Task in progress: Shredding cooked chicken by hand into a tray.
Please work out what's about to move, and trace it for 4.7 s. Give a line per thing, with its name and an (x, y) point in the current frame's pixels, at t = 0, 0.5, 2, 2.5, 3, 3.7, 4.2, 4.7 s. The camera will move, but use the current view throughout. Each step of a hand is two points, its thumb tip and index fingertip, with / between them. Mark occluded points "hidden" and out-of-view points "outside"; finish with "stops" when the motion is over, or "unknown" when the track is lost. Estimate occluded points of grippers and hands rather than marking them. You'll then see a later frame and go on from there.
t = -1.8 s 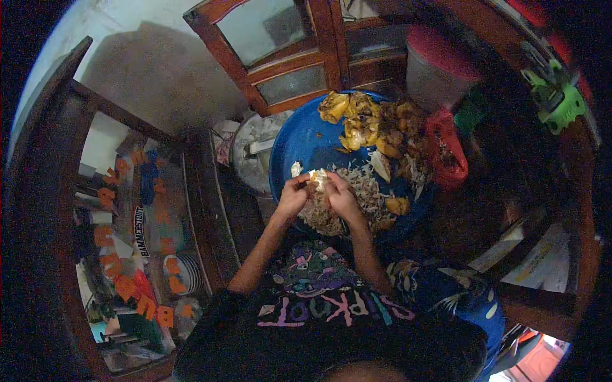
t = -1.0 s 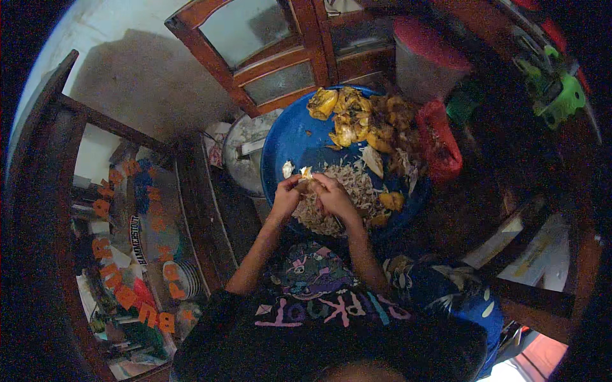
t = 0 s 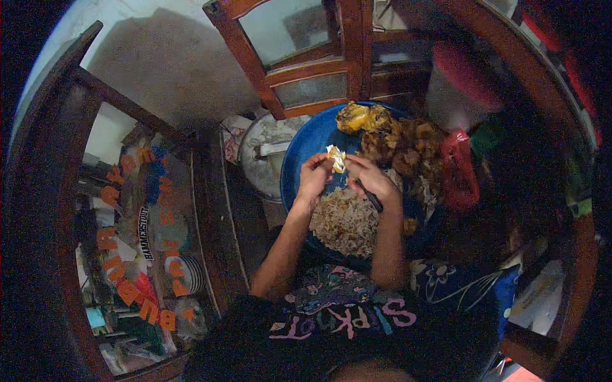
chicken piece with yellow skin: (336, 159) (327, 176) (322, 169) stops
small dark-handled knife: (370, 197) (361, 215) (359, 213) (355, 215) (353, 216) (362, 211) (358, 215) (350, 216)
left hand: (332, 160)/(334, 160) (322, 179)/(324, 178) (317, 175)/(319, 172) (319, 175)/(321, 172) (321, 175)/(321, 172) (308, 173)/(310, 169) (309, 174)/(310, 172) (318, 173)/(320, 172)
right hand: (347, 163)/(343, 160) (337, 178)/(334, 175) (340, 174)/(338, 169) (335, 177)/(332, 171) (332, 180)/(327, 175) (346, 171)/(346, 166) (336, 176)/(330, 174) (332, 180)/(327, 177)

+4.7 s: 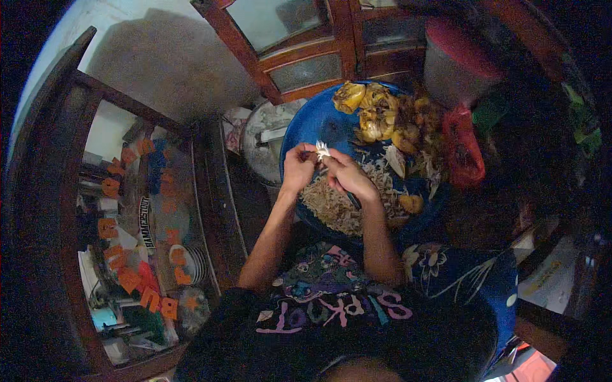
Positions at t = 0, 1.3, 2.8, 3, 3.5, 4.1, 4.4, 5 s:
chicken piece with yellow skin: (322, 151) (365, 145) (349, 153) hidden hidden hidden hidden hidden
white chicken meat chunk: hidden (306, 159) hidden hidden (308, 157) (321, 149) stops
left hand: (315, 153)/(317, 152) (341, 173)/(337, 167) (324, 158)/(328, 153) (303, 151)/(297, 147) (315, 162)/(308, 154) (322, 152)/(323, 146) (322, 150)/(322, 145) (318, 154)/(320, 147)
right hand: (329, 158)/(324, 156) (367, 150)/(366, 149) (346, 162)/(344, 157) (348, 170)/(352, 165) (348, 165)/(350, 162) (332, 160)/(331, 150) (334, 158)/(329, 151) (340, 156)/(334, 147)

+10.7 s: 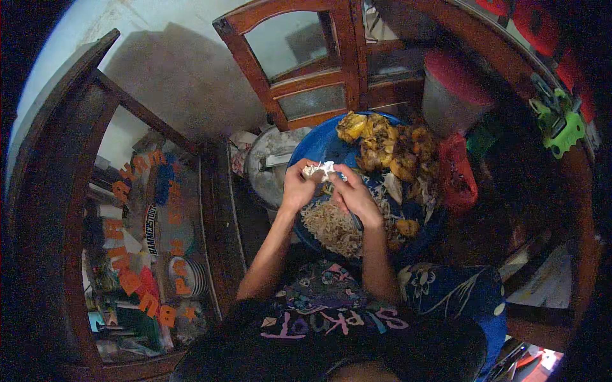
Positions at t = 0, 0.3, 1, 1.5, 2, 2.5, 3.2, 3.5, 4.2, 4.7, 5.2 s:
white chicken meat chunk: (320, 170) (319, 170) (320, 172) (322, 170) (324, 170) (325, 169) (325, 166) (323, 167) (324, 163) (331, 159) (326, 161)
right hand: (334, 176)/(331, 170) (332, 178)/(329, 170) (330, 178)/(325, 171) (336, 174)/(328, 173) (335, 175)/(329, 168) (336, 177)/(333, 163) (335, 177)/(327, 173) (333, 177)/(325, 173) (332, 174)/(327, 166) (340, 168)/(340, 160) (340, 174)/(329, 174)

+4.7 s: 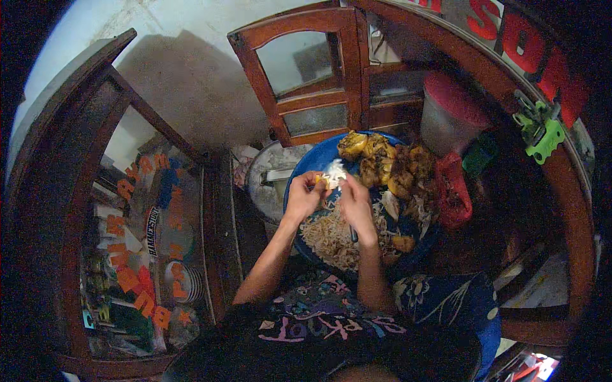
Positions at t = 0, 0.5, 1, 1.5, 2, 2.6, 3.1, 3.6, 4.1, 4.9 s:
left hand: (322, 181)/(325, 179) (324, 184)/(326, 178) (326, 181)/(327, 178) (329, 187)/(330, 183) (325, 180)/(326, 181) (325, 184)/(328, 181) (321, 187)/(324, 184) (322, 185)/(324, 178) (324, 185)/(325, 181) (334, 185)/(333, 183)
right hand: (340, 183)/(340, 176) (340, 188)/(330, 188) (342, 187)/(336, 194) (343, 188)/(335, 194) (344, 185)/(339, 183) (339, 191)/(334, 178) (342, 190)/(337, 175) (341, 191)/(335, 179) (340, 191)/(334, 182) (337, 190)/(337, 178)

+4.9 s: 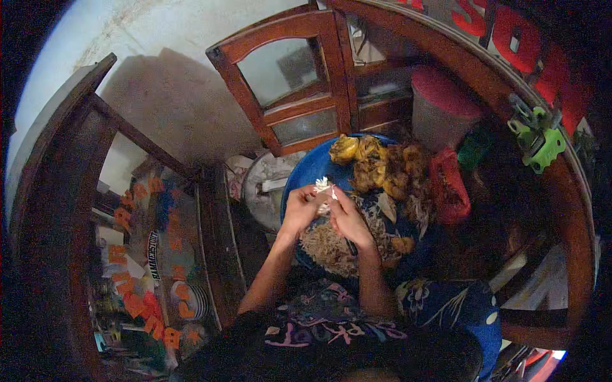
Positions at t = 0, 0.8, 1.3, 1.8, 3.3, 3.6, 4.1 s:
white chicken meat chunk: (324, 192) (322, 193) (323, 194) (315, 195) (311, 197) (306, 199) (308, 201)
left hand: (328, 195)/(327, 192) (318, 194)/(321, 194) (317, 195)/(319, 193) (313, 196)/(313, 190) (307, 203)/(308, 198) stops
right hand: (331, 200)/(330, 186) (335, 198)/(328, 188) (339, 195)/(336, 183) (330, 199)/(324, 191) (322, 205)/(314, 210) (323, 202)/(317, 198) (319, 204)/(313, 199)

